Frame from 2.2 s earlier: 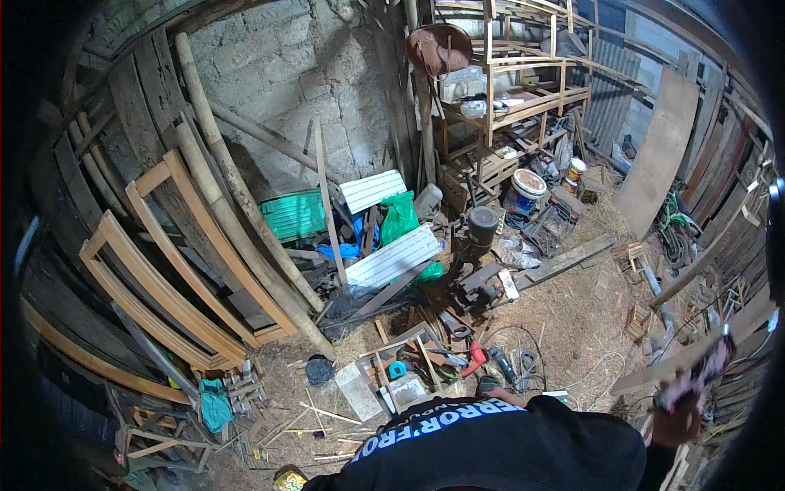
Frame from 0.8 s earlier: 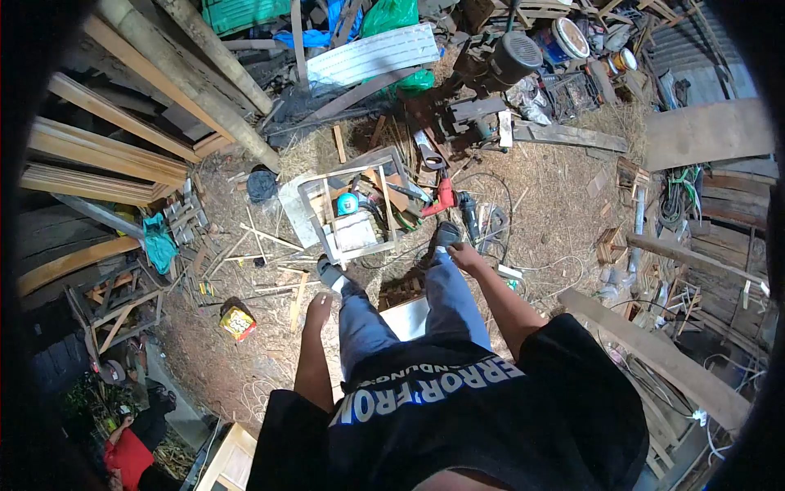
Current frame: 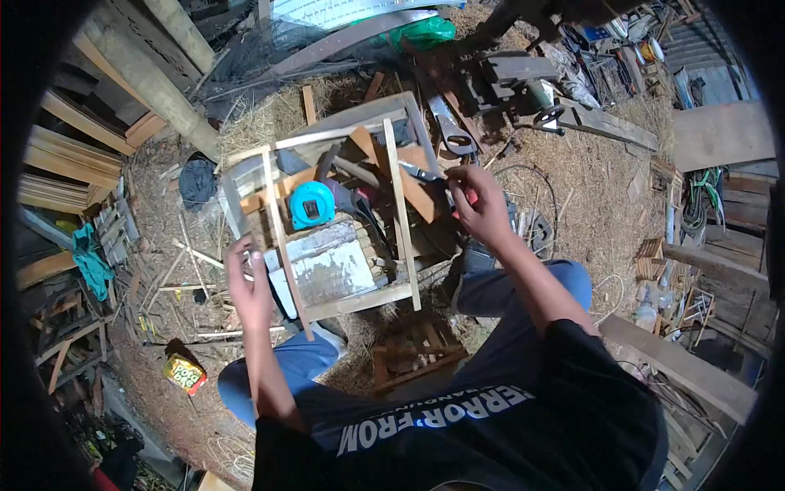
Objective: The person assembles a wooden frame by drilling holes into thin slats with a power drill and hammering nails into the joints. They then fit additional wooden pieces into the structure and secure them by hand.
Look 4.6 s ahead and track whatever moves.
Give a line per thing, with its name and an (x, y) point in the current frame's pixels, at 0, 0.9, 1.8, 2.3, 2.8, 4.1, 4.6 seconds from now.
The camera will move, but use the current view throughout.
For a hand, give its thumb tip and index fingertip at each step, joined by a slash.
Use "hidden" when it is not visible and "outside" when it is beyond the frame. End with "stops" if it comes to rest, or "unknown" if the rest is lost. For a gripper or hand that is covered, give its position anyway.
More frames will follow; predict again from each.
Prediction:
wooden slat frame: (356, 302) (354, 317) (353, 317) (349, 362) (364, 403) (524, 225) (500, 186)
left hand: (261, 256)/(253, 243) (300, 317)/(293, 321) (302, 324)/(302, 324) (290, 367)/(270, 360) (319, 369)/(298, 363) (498, 201)/(491, 190) (464, 166)/(461, 162)
right hand: (453, 186)/(451, 175) (404, 317)/(400, 305) (405, 309)/(399, 296) (437, 291)/(438, 274) (507, 322)/(518, 321) (469, 215)/(467, 216) (458, 208)/(462, 208)

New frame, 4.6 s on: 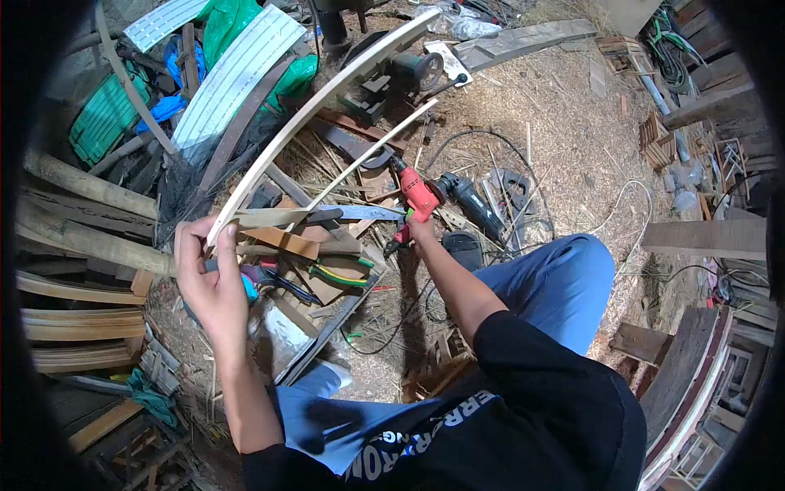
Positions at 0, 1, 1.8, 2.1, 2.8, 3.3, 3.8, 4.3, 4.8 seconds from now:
wooden slat frame: (270, 218) (226, 255) (211, 420) (227, 438) (227, 435) (219, 430) stops
red power drill: (417, 196) (437, 186) (549, 239) outside outside outside hidden hidden hidden
left hand: (224, 228)/(222, 226) (192, 252)/(186, 248) (182, 415)/(177, 410) (200, 431)/(194, 426) (211, 428)/(202, 423) (205, 423)/(196, 420) stops
right hand: (405, 217)/(412, 214) (428, 200)/(429, 192) (540, 318)/(509, 276) outside unknown

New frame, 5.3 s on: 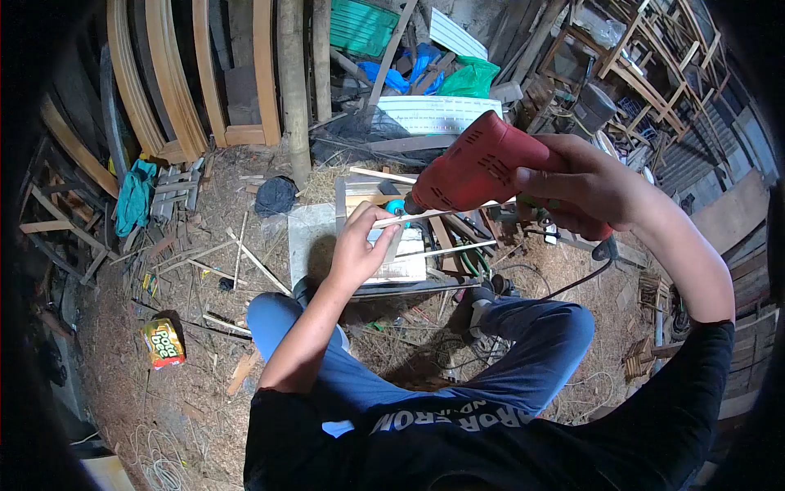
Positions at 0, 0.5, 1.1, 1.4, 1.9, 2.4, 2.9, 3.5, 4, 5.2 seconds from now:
red power drill: (482, 166) (481, 163) (475, 165) (475, 166) (475, 164) (475, 164) (474, 164) (474, 162) (470, 161) (459, 151)
right hand: (517, 176)/(511, 176) (518, 174)/(511, 179) (510, 176)/(504, 179) (513, 179)/(505, 179) (512, 178)/(510, 182) (512, 176)/(508, 182) (510, 175)/(508, 181) (509, 176)/(506, 180) (504, 188)/(505, 184) (488, 176)/(495, 178)

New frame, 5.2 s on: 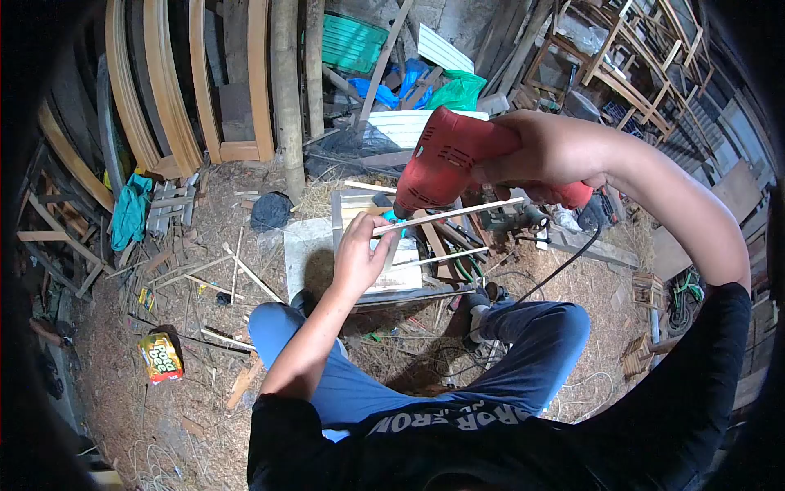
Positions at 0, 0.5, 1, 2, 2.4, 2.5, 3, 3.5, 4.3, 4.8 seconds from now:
red power drill: (451, 157) (445, 159) (446, 170) (454, 174) stops
right hand: (479, 177)/(484, 180) (475, 178)/(479, 181) (477, 193)/(473, 190) (486, 200)/(484, 197) stops

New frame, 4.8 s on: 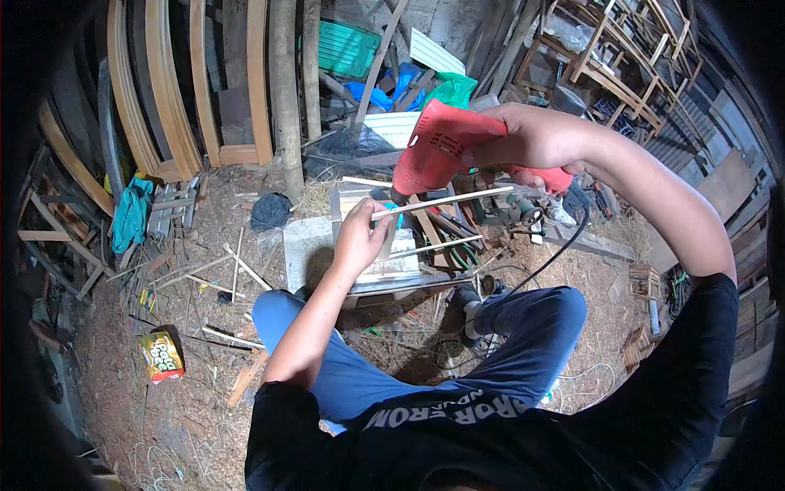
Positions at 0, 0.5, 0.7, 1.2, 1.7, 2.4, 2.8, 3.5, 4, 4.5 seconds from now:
red power drill: (440, 146) (440, 146) (440, 145) (438, 145) (435, 143) (434, 142) (433, 139) stops
right hand: (468, 164)/(467, 163) (469, 165)/(464, 164) (469, 164)/(464, 162) (467, 162)/(464, 162) (461, 159)/(463, 162) (458, 159)/(474, 166) (457, 156)/(476, 166) stops

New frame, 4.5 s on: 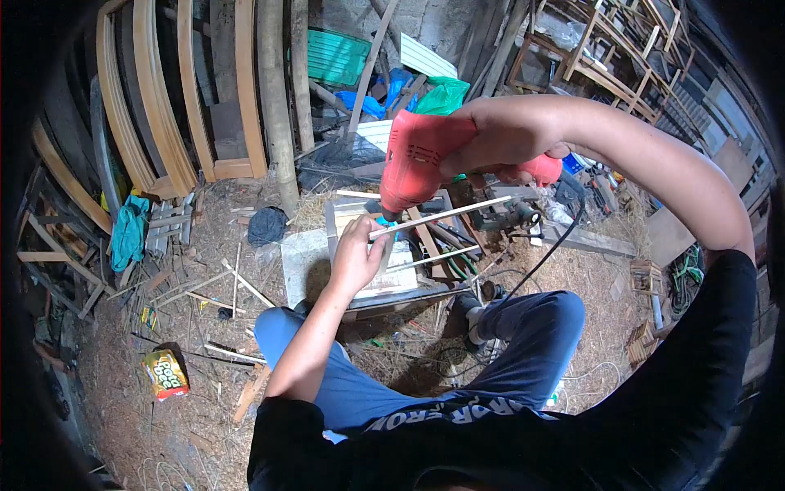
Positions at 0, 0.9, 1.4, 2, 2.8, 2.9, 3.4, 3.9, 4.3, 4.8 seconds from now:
right hand: (447, 174)/(465, 177) (446, 174)/(462, 177) (445, 175)/(448, 173) (445, 174)/(455, 174) (442, 177)/(458, 173) (442, 176)/(456, 173) (444, 174)/(455, 173) (440, 173)/(447, 175) (443, 176)/(456, 175) (441, 174)/(455, 173)

